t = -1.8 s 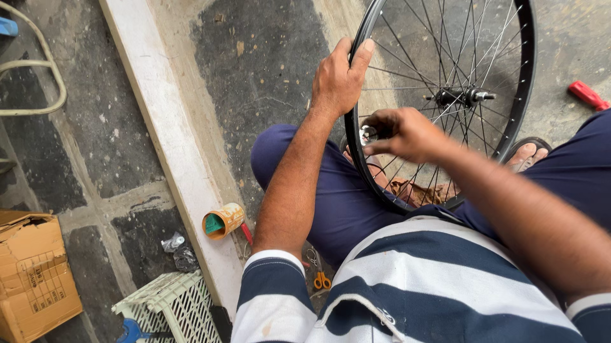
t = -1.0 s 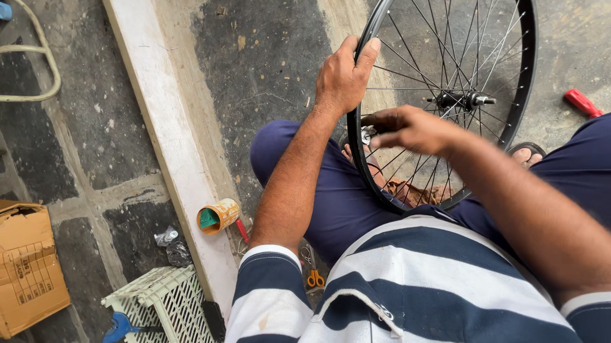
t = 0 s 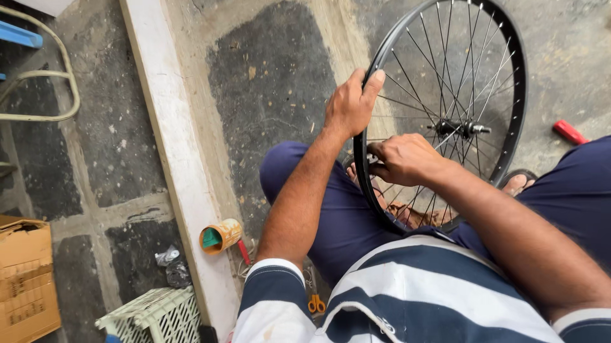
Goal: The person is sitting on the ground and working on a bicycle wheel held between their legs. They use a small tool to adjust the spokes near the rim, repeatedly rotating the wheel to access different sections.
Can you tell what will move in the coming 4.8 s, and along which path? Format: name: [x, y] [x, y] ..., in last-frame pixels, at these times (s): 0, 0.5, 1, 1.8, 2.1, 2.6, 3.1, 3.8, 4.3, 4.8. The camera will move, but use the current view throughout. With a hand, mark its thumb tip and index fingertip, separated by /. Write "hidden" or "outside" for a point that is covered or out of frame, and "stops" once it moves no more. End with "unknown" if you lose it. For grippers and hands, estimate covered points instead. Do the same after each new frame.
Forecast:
left hand: [380, 75]/[369, 87] [377, 69]/[367, 82] [372, 73]/[361, 68] [368, 74]/[354, 91] [368, 74]/[354, 93] [364, 74]/[353, 97] [367, 75]/[357, 97] [370, 78]/[358, 99] [368, 78]/[360, 95] [409, 36]/[386, 27]
right hand: [374, 171]/[380, 159] [372, 167]/[370, 148] [380, 168]/[383, 158] [366, 166]/[361, 140] [365, 160]/[363, 145] [373, 161]/[372, 150] [370, 154]/[366, 140] [369, 158]/[364, 142] [364, 168]/[367, 151] [370, 165]/[366, 151]

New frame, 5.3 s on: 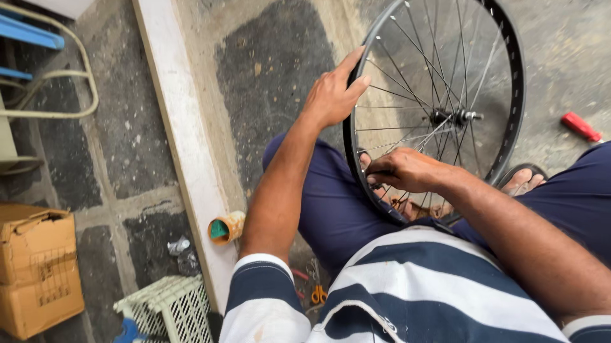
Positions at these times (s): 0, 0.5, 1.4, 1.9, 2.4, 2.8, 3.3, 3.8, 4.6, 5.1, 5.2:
small round metal spoke wrench: [373, 179] [367, 164] [367, 168] [366, 169] [370, 169] [371, 168] [365, 167] [378, 139] [362, 161] [365, 166] [364, 166]
left hand: [366, 79]/[358, 48] [357, 101]/[343, 72] [358, 101]/[344, 73] [357, 102]/[344, 73] [360, 101]/[348, 70] [362, 100]/[351, 69] [363, 100]/[352, 68] [360, 82]/[354, 54] [360, 99]/[348, 74] [362, 100]/[350, 74] [359, 104]/[348, 79]
right hand: [370, 183]/[372, 177] [370, 173]/[367, 162] [371, 176]/[361, 156] [370, 177]/[365, 165] [369, 173]/[368, 157] [371, 172]/[366, 157] [364, 183]/[367, 166] [378, 155]/[384, 144] [365, 166]/[366, 150] [370, 170]/[365, 160] [364, 182]/[356, 157]

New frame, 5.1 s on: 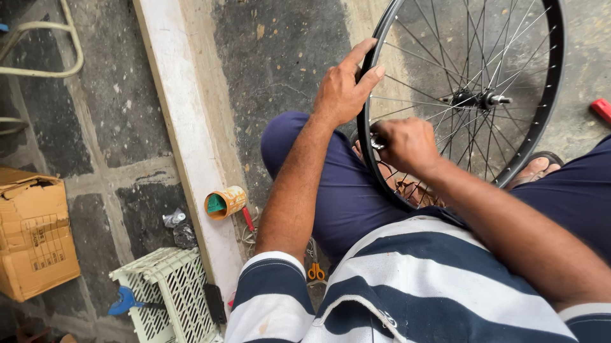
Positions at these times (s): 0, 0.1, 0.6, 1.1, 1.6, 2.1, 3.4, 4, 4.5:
small round metal spoke wrench: [378, 141] [379, 141] [378, 141] [384, 137] [397, 144] [376, 138] [377, 139] [373, 141] [381, 125]
left hand: [384, 66]/[372, 35] [380, 71]/[369, 41] [379, 66]/[371, 41] [383, 59]/[376, 34] [394, 53]/[392, 10] [378, 81]/[369, 45] [374, 64]/[370, 42] [396, 26]/outside [374, 71]/[360, 35]
right hand: [384, 145]/[379, 134] [378, 158]/[371, 131] [382, 157]/[388, 141] [381, 150]/[379, 130] [391, 155]/[390, 145] [377, 135]/[376, 132] [379, 151]/[382, 136] [371, 153]/[370, 136] [380, 137]/[383, 125]

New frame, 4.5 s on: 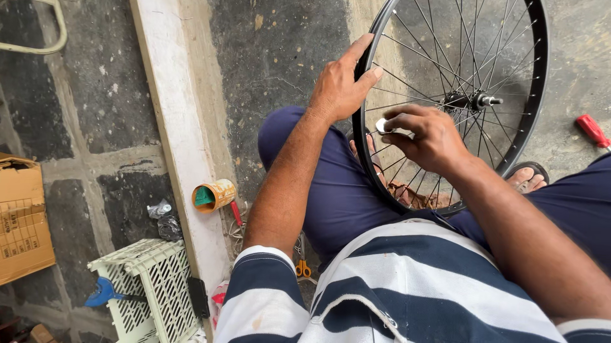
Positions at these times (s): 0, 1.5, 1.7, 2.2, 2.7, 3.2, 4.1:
left hand: [379, 72]/[367, 35] [388, 63]/[381, 33] [386, 65]/[379, 35] [389, 67]/[380, 37] [388, 68]/[379, 37] [389, 67]/[379, 35] [397, 45]/[387, 25]
right hand: [382, 138]/[385, 126] [388, 136]/[385, 124] [384, 142]/[374, 119] [378, 136]/[375, 120] [383, 150]/[379, 133] [376, 149]/[377, 130] [377, 143]/[381, 127]

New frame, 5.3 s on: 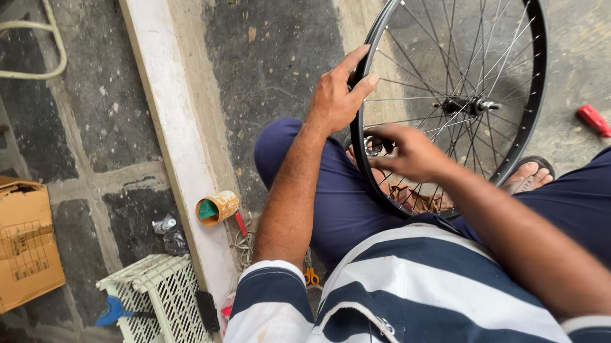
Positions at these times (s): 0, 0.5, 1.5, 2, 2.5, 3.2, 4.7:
left hand: [377, 76]/[365, 43] [378, 77]/[366, 43] [378, 75]/[365, 41] [378, 76]/[366, 41] [374, 71]/[365, 41] [385, 34]/[370, 7] [376, 74]/[367, 45]
right hand: [371, 163]/[366, 134] [377, 153]/[378, 143] [375, 147]/[370, 136] [369, 155]/[357, 134] [373, 149]/[373, 143] [369, 153]/[368, 131] [373, 155]/[369, 126]

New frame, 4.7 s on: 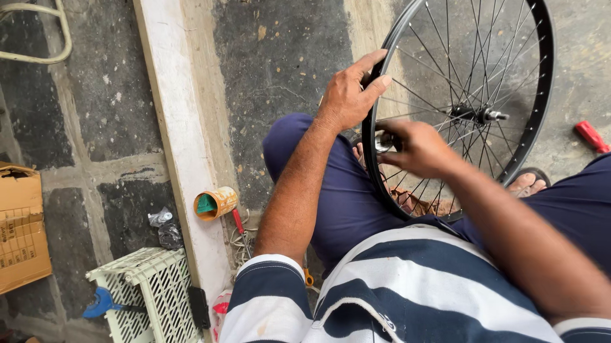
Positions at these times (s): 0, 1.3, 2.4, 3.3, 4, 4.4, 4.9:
left hand: [390, 79]/[382, 50] [388, 78]/[381, 46] [385, 84]/[376, 56] [383, 84]/[376, 52] [389, 82]/[380, 47] [297, 23]/[310, 2] [395, 47]/[385, 22]
right hand: [381, 158]/[378, 129] [382, 154]/[388, 134] [379, 155]/[370, 133] [390, 151]/[392, 139] [381, 142]/[376, 133] [378, 161]/[376, 138] [378, 153]/[384, 147]

